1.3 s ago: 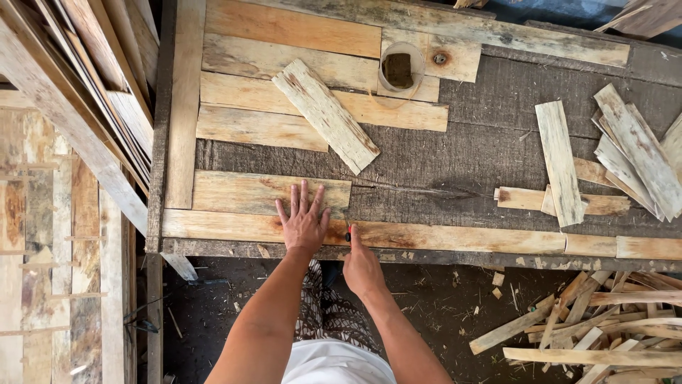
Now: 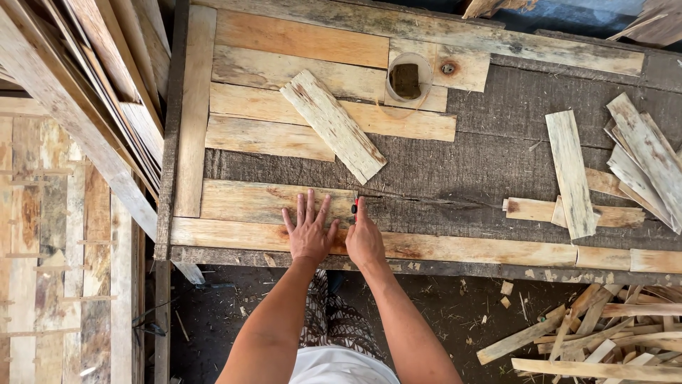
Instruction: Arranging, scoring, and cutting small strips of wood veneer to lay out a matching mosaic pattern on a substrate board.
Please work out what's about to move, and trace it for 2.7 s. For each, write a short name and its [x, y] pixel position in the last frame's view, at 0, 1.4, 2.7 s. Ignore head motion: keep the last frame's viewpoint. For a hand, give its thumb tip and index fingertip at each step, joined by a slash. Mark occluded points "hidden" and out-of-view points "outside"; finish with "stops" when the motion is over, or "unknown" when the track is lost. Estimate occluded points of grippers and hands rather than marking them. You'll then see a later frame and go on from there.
red and black utility knife: [355, 208] [353, 225] [352, 243]
right hand: [353, 225]/[366, 197] [349, 241]/[364, 213] [350, 262]/[363, 233]

